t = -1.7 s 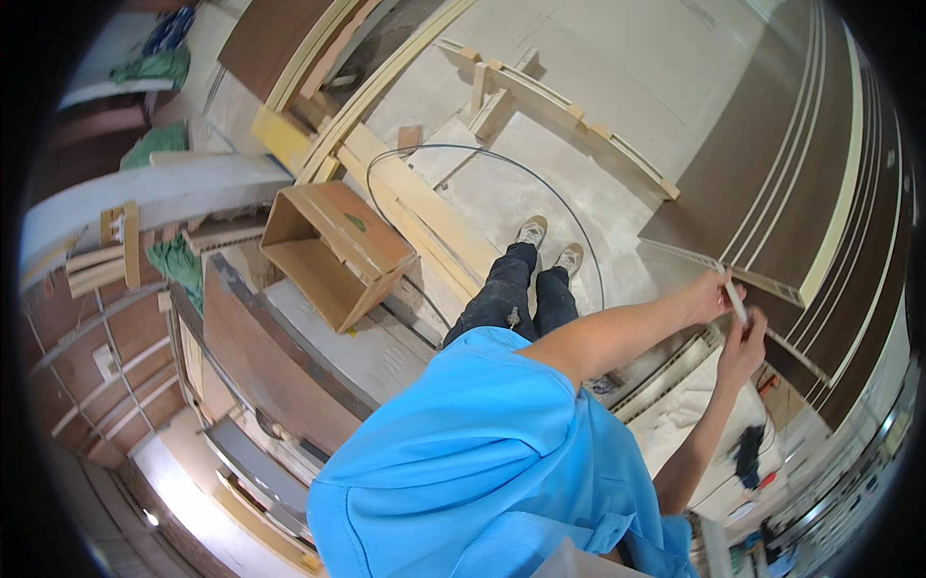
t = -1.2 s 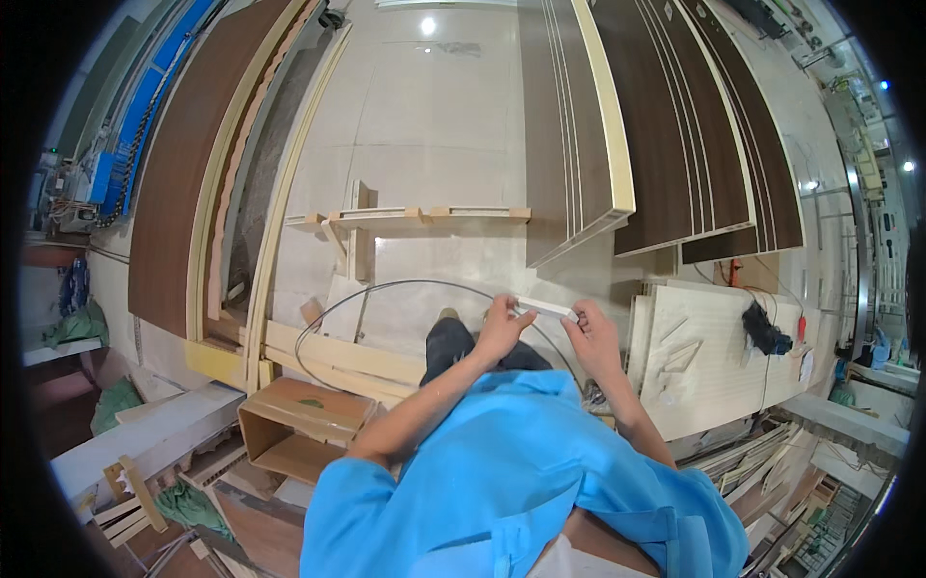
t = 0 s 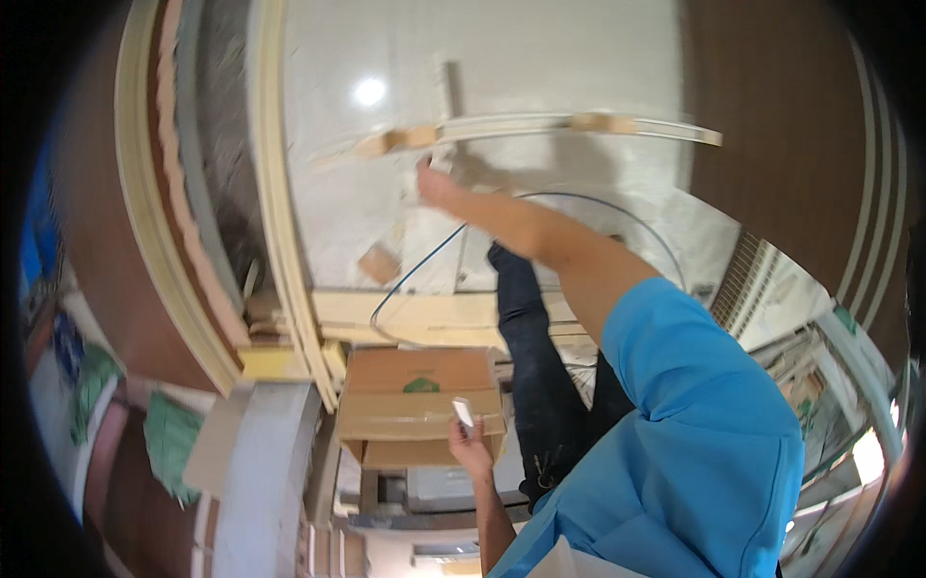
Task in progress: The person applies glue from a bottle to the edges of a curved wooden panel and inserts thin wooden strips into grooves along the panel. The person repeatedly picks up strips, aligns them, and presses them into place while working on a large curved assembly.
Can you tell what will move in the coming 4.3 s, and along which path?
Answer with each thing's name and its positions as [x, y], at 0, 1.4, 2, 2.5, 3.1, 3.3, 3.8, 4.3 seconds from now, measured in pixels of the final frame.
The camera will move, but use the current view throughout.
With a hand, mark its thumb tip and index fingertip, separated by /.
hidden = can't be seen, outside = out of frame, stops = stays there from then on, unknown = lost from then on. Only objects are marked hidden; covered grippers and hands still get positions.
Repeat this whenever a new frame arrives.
short pale wooden strip: [464, 416] [880, 377] [879, 377] [883, 357] [888, 343] stops
long pale wooden slat: [440, 162] [740, 372] [761, 373] [752, 376] [872, 455] hidden [888, 430] hidden
left hand: [477, 419]/[465, 414] [873, 377]/[887, 375] [874, 378]/[888, 375] [880, 358]/[892, 355] [885, 350]/[897, 337] stops
right hand: [437, 193]/[438, 184] [712, 409]/[705, 398] [733, 419]/[726, 403] [725, 430]/[721, 412] [809, 468]/[835, 449] [829, 470]/[854, 460] [834, 455]/[860, 443] [831, 454]/[860, 442]

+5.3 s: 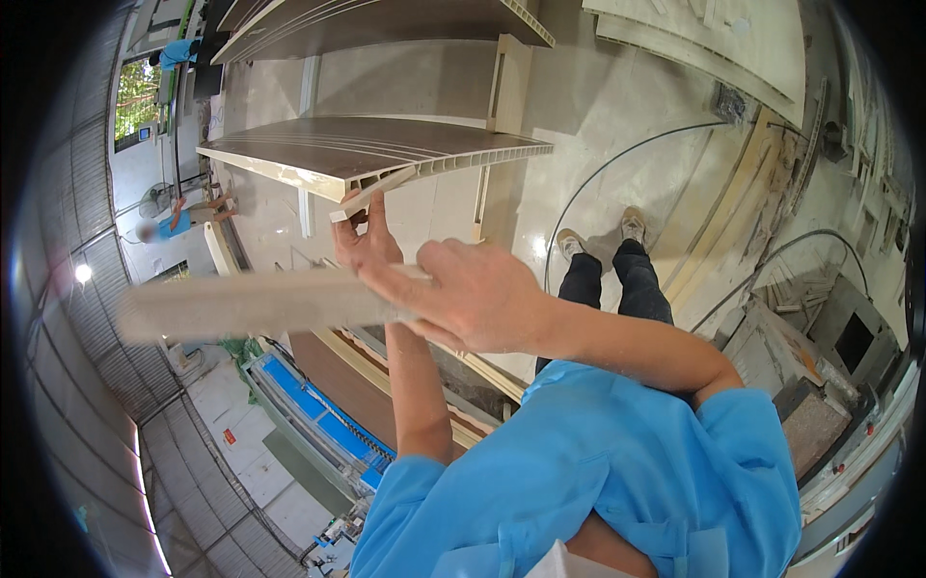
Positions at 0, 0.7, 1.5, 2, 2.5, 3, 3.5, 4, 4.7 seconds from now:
long pale wooden slat: [282, 303] [287, 277] [291, 260] [317, 257] [321, 264] [372, 202] [320, 246] [310, 281] [334, 252]
left hand: [377, 195]/[360, 195] [377, 190]/[359, 186] [383, 191]/[361, 186] [387, 202]/[370, 197] [383, 194]/[366, 187] [388, 190]/[374, 185] [394, 186]/[377, 184] [381, 187]/[369, 191] [383, 193]/[369, 186]
right hand: [422, 305]/[370, 253] [437, 291]/[392, 234] [421, 305]/[386, 239] [442, 297]/[409, 237] [443, 309]/[411, 246] [447, 257]/[422, 193] [446, 274]/[405, 222] [440, 312]/[396, 261] [439, 295]/[409, 238]

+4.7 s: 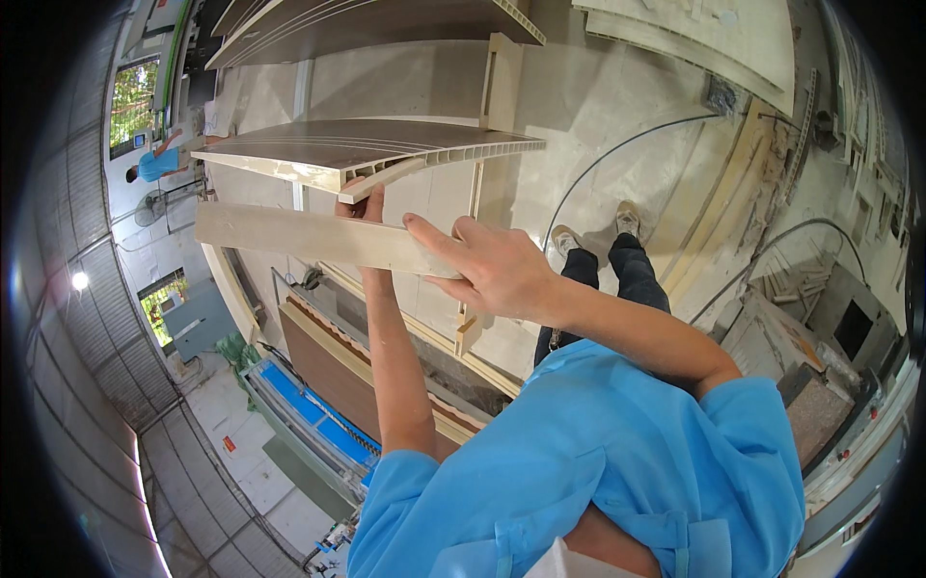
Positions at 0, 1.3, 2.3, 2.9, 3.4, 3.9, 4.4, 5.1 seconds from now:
short pale wooden strip: [378, 181] [375, 176] [394, 179] [370, 175] [394, 182] stops
long pale wooden slat: [330, 238] [309, 273] [362, 222] [293, 262] [341, 218] [336, 216] [302, 215] [310, 250]
left hand: [378, 186]/[364, 179] [375, 177]/[365, 177] [383, 193]/[374, 192] [367, 179]/[352, 182] [391, 193]/[380, 195] [388, 186]/[377, 184] [387, 186]/[377, 182] [394, 190]/[382, 188]
right hand: [435, 281]/[404, 222] [433, 307]/[397, 252] [448, 268]/[418, 208] [417, 301]/[379, 239] [438, 264]/[414, 207] [433, 266]/[412, 205] [411, 259]/[381, 193] [429, 287]/[392, 232]

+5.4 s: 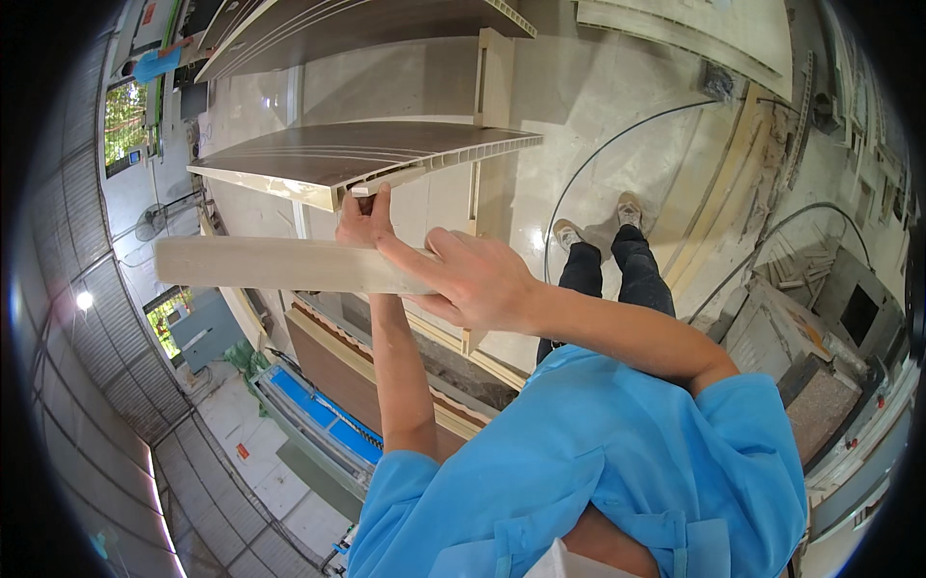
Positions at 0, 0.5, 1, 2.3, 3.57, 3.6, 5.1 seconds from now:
short pale wooden strip: [386, 181] [391, 181] [391, 183] [395, 184] [393, 192] [394, 186] [406, 167]
long pale wooden slat: [299, 266] [271, 246] [299, 257] [314, 263] [324, 252] [323, 244] [408, 91]
left hand: [383, 188]/[374, 201] [389, 195]/[376, 190] [391, 191]/[385, 189] [389, 197]/[380, 189] [389, 205]/[377, 195] [388, 203]/[376, 194] [410, 169]/[385, 163]
right hand: [421, 296]/[381, 245] [417, 277]/[380, 214] [444, 261]/[403, 205] [450, 288]/[405, 238] [455, 280]/[418, 227] [455, 278]/[417, 225] [496, 185]/[495, 115]

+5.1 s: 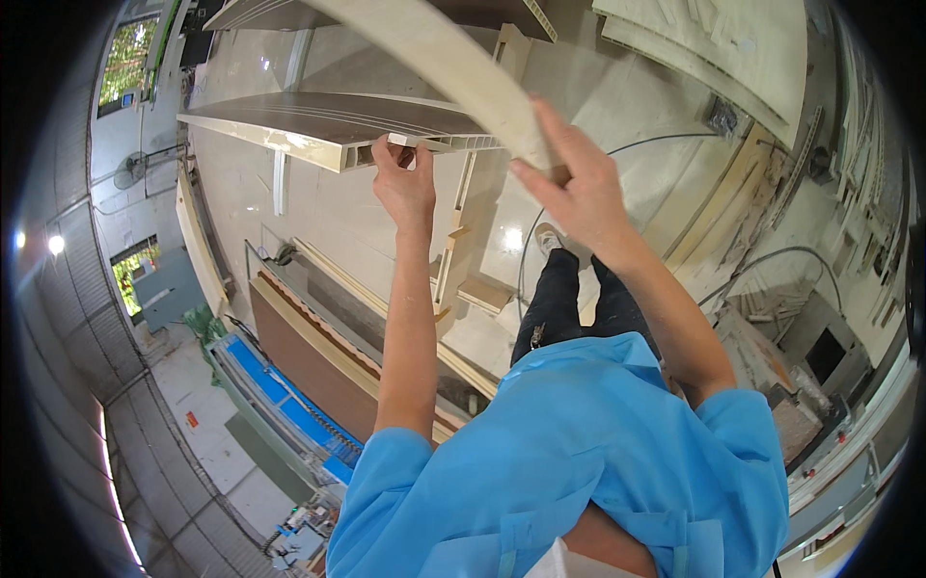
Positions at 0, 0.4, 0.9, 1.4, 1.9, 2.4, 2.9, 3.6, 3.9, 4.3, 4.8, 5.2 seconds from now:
short pale wooden strip: [415, 142] [414, 147] [417, 144] [422, 160] [421, 154] [420, 148] [420, 142] [408, 138] [406, 143] [404, 151] [417, 142] [426, 145]
long pale wooden slat: [449, 61] [443, 100] [456, 135] [485, 156] [479, 149] [477, 142] [505, 154] [454, 119] [453, 145] [509, 73] [526, 118] [514, 124]
left hand: [420, 145]/[394, 134] [421, 151]/[400, 139] [428, 148]/[410, 137] [436, 151]/[419, 142] [432, 149]/[414, 140] [432, 146]/[413, 137] [433, 145]/[417, 137] [422, 141]/[408, 141] [421, 147]/[407, 145] [412, 157]/[398, 157] [427, 144]/[404, 139] [428, 149]/[411, 142]
right hand: [517, 173]/[531, 105] [527, 207]/[539, 137] [551, 213]/[552, 149] [577, 224]/[574, 165] [578, 222]/[578, 163] [573, 224]/[574, 163] [575, 216]/[579, 161] [555, 224]/[564, 153] [557, 222]/[556, 160] [578, 196]/[592, 137] [581, 218]/[597, 165] [575, 225]/[593, 171]

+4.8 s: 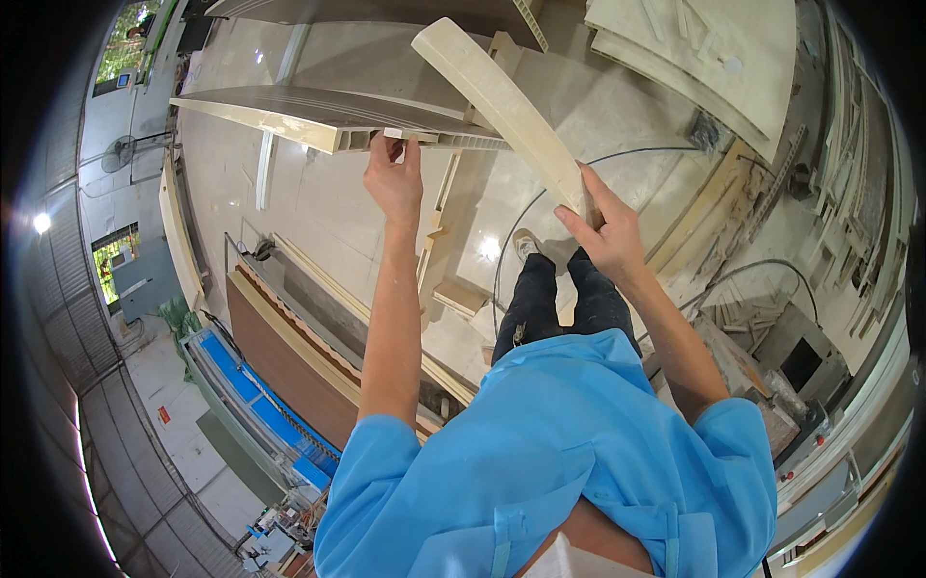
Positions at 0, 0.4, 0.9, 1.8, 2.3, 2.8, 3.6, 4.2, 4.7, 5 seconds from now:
long pale wooden slat: [514, 116] [502, 120] [480, 120] [451, 141] [485, 155] [479, 138] [466, 106] [481, 135] [458, 128] [505, 112]
left hand: [416, 138]/[394, 132] [417, 144]/[400, 136] [419, 144]/[403, 135] [431, 145]/[413, 137] [432, 144]/[414, 137] [430, 143]/[409, 134] [428, 137]/[405, 128] [427, 141]/[405, 130] [421, 140]/[407, 137] [417, 147]/[404, 141]
right hand: [561, 212]/[579, 163] [555, 219]/[575, 168] [545, 212]/[559, 158] [550, 218]/[557, 164] [548, 219]/[554, 167] [551, 211]/[558, 156] [549, 205]/[560, 147] [551, 207]/[557, 155] [547, 218]/[558, 160] [561, 208]/[581, 153]

